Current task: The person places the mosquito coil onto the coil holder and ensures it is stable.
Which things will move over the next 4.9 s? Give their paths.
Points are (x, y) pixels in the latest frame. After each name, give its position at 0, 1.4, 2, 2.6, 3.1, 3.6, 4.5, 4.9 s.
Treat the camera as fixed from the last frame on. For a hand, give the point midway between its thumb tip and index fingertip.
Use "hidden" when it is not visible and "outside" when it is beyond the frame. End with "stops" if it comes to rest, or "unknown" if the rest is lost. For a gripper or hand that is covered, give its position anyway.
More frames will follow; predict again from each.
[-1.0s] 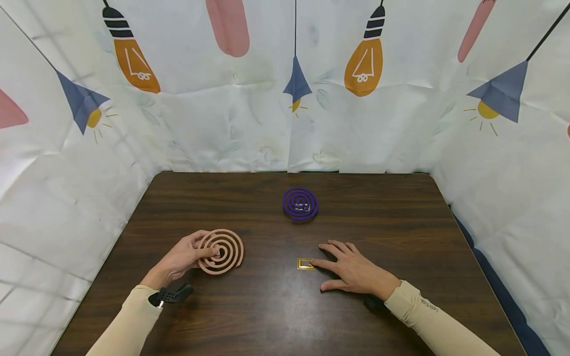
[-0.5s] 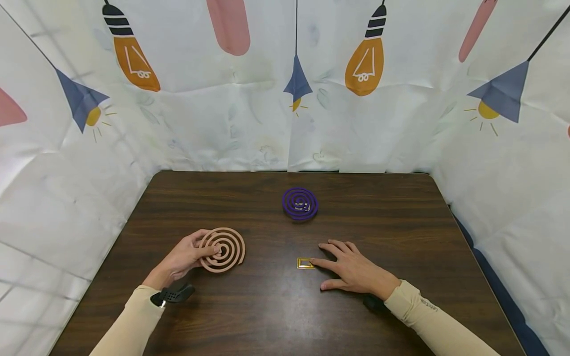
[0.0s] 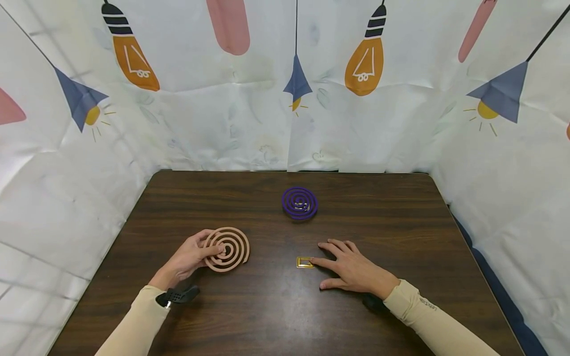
tan spiral mosquito coil: (226, 249) (238, 248) (244, 247) (250, 246) (254, 246) (258, 245) (265, 242) (272, 244)
left hand: (211, 243) (224, 241) (230, 240) (236, 239) (240, 239) (244, 238) (252, 235) (259, 237)

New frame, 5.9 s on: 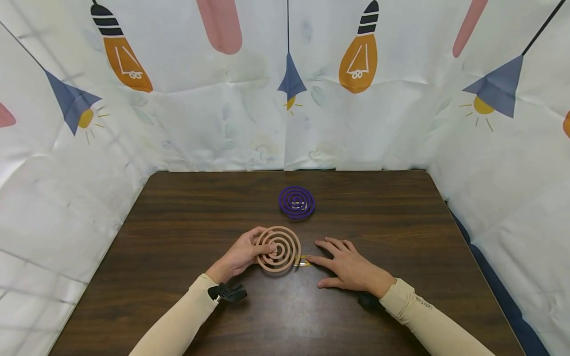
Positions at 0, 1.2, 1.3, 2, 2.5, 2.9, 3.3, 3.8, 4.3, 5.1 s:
tan spiral mosquito coil: (279, 249) (287, 253) (287, 254) (292, 254) (293, 255) stops
left hand: (265, 242) (274, 246) (275, 246) (280, 247) (282, 247) stops

